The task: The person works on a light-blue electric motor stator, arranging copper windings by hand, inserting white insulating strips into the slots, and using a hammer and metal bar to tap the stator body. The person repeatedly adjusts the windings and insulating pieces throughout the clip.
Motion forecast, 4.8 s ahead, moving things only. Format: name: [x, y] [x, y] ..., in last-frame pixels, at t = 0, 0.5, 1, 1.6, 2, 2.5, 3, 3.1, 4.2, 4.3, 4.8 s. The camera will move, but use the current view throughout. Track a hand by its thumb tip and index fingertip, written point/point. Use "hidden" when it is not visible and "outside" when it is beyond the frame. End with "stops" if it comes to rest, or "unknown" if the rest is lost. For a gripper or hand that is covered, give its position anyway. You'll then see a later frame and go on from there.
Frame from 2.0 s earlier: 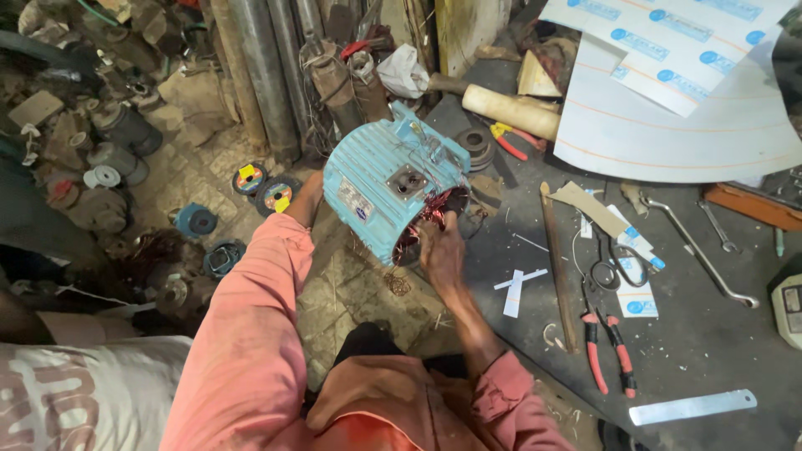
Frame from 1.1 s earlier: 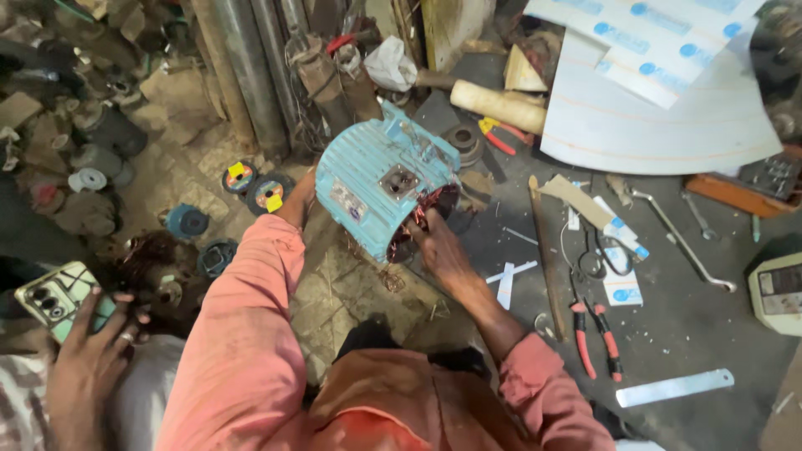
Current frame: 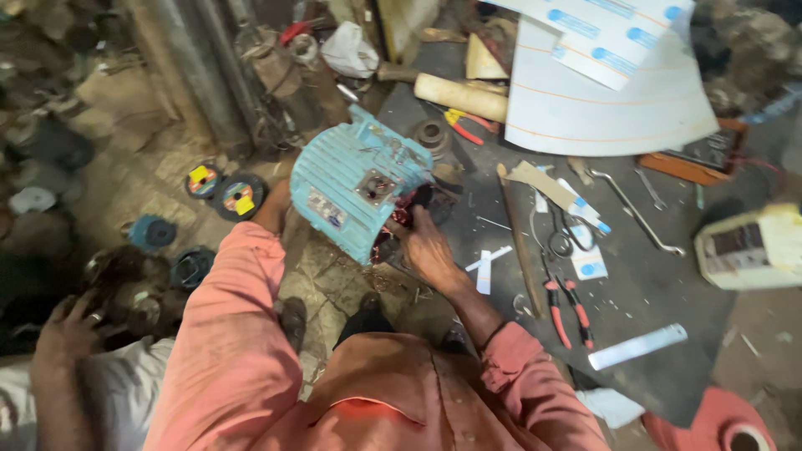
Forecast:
white insulating strip with blue print: [589, 217] [589, 217] [589, 217] [589, 217] [578, 203] [532, 197] [418, 242] [415, 244] [406, 270] [397, 268] [391, 260]
left hand: [315, 165]/[328, 160] [323, 176]/[336, 170] [303, 175]/[308, 182] [367, 211]/[348, 184] [369, 210]/[346, 185] [392, 235]/[380, 218] [427, 247]/[432, 248] [421, 251]/[426, 249] [411, 272]/[413, 266] [411, 270]/[414, 268] [414, 273]/[420, 269]
right hand: [406, 240]/[386, 220] [419, 238]/[425, 219] [433, 251]/[436, 238] [597, 222]/[597, 211] [586, 217]/[591, 212] [544, 224]/[544, 224] [429, 262]/[425, 261] [429, 263]/[423, 265] [415, 283]/[414, 271] [417, 281]/[413, 274] [422, 283]/[418, 274]

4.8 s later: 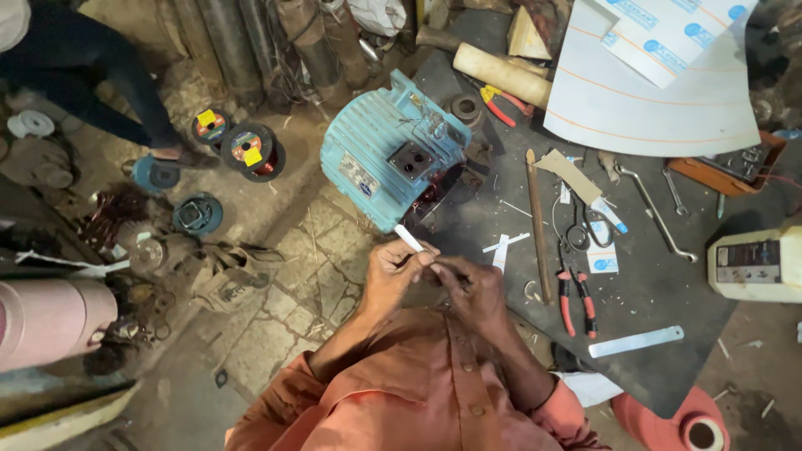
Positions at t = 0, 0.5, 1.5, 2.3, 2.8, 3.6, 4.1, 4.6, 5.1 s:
white insulating strip with blue print: [412, 242] [418, 247] [442, 221] [435, 220] [438, 219] [436, 227] [442, 232] [448, 247] [456, 257]
left hand: [431, 256]/[436, 252] [432, 261]/[433, 263] [432, 220]/[416, 202] [429, 225]/[413, 207] [429, 227]/[419, 209] [437, 229]/[411, 211] [434, 236]/[417, 218] [444, 239]/[444, 231] [454, 251]/[452, 240]
right hand: [438, 266]/[434, 257] [436, 275]/[438, 245] [432, 224]/[431, 200] [430, 221]/[420, 203] [434, 219]/[424, 202] [426, 226]/[417, 208] [439, 232]/[429, 214] [460, 251]/[463, 252] [454, 255]/[453, 250]

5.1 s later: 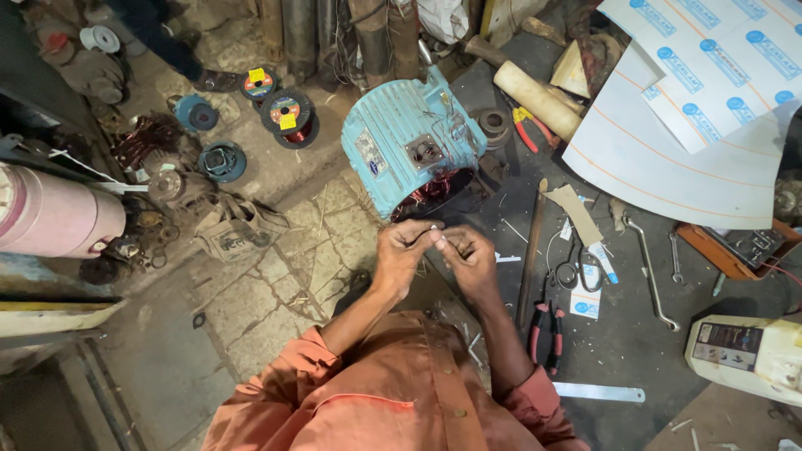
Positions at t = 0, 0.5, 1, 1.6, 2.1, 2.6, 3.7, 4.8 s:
white insulating strip with blue print: [436, 232] [440, 232] [438, 237] [454, 240] [440, 249] [441, 254] [429, 214] [430, 212]
left hand: [438, 234]/[440, 225] [435, 232]/[440, 225] [433, 236]/[436, 236] [414, 225]/[419, 224] [435, 244]/[436, 248] [435, 242]/[433, 250] [419, 221]/[416, 203] [421, 216]/[418, 204]
right hand: [438, 241]/[440, 236] [440, 243]/[440, 233] [440, 243]/[439, 239] [450, 248]/[449, 242] [444, 257]/[445, 249] [445, 261]/[441, 246] [426, 220]/[425, 200] [429, 217]/[424, 199]

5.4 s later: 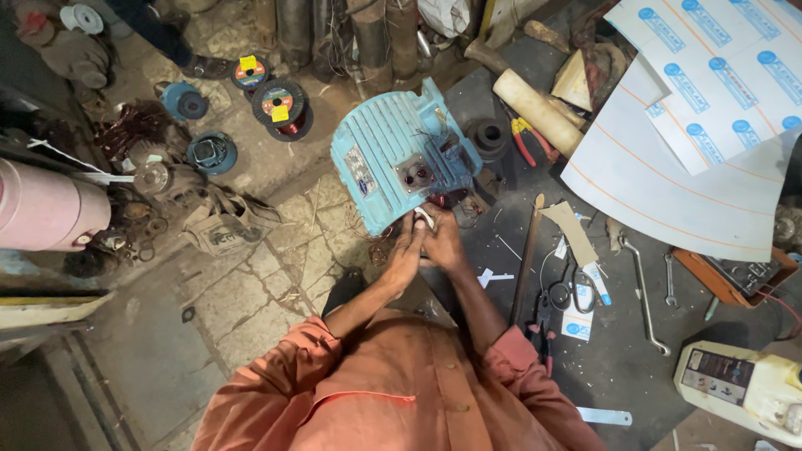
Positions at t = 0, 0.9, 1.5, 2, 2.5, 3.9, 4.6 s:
white insulating strip with blue print: [425, 218] [425, 219] [462, 244] [479, 241] [486, 240] [460, 246] [460, 246]
white insulating strip with blue tip: [599, 284] [599, 284] [599, 284] [599, 284] [605, 266] [439, 258] [437, 246]
left hand: [419, 225]/[410, 209] [419, 224]/[411, 211] [453, 253]/[443, 227] [490, 269]/[487, 245] [503, 273]/[506, 245] [429, 245]/[432, 247] [438, 256]/[444, 257]
right hand: [417, 225]/[410, 210] [419, 221]/[415, 201] [481, 252]/[494, 247] [623, 290]/[629, 285] [611, 290]/[611, 293] [437, 270]/[439, 256] [450, 276]/[449, 264]

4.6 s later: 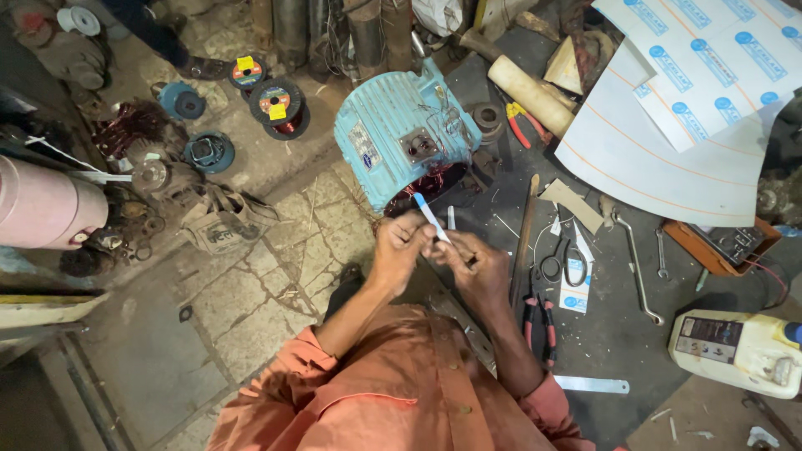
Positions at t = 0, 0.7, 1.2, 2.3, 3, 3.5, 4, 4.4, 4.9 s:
white insulating strip with blue tip: [431, 218] [432, 223] [423, 195] [429, 195] [429, 194] [429, 201] [430, 192] stops
left hand: [432, 227]/[438, 228] [426, 223]/[429, 222] [419, 202]/[411, 181] [424, 198]/[414, 187] [428, 203]/[417, 189] [428, 203]/[416, 191] [426, 201]/[415, 187] stops
right hand: [445, 245]/[443, 234] [436, 234]/[433, 212] [420, 196]/[423, 178] [425, 203]/[415, 184] [424, 205]/[412, 188] [424, 206]/[412, 186] [426, 198]/[423, 177] [422, 198]/[419, 178] [423, 194]/[419, 170]

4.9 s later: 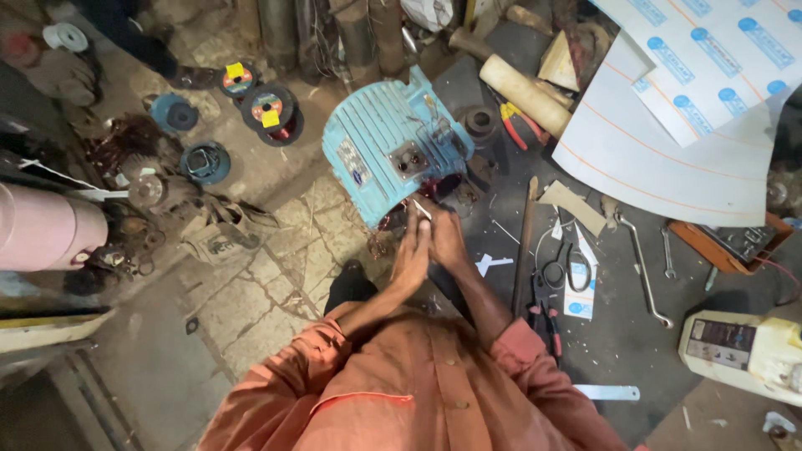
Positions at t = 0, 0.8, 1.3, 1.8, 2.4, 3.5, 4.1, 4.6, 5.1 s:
white insulating strip with blue tip: [421, 209] [417, 200] [417, 203] [408, 198] [411, 191] [411, 191] [412, 191] [411, 192] [413, 199]
left hand: [421, 222]/[406, 201] [421, 216]/[406, 197] [425, 216]/[404, 193] [415, 216]/[398, 190] [409, 224]/[399, 199] [406, 225]/[400, 201] [409, 226]/[402, 203] [406, 223]/[399, 199] [407, 232]/[402, 209]
right hand: [417, 215]/[411, 190] [419, 213]/[411, 187] [419, 211]/[405, 191] [416, 206]/[410, 189] [408, 193]/[415, 184] [405, 191]/[419, 186] [416, 195]/[417, 191] [409, 190]/[419, 185] [411, 202]/[419, 193]

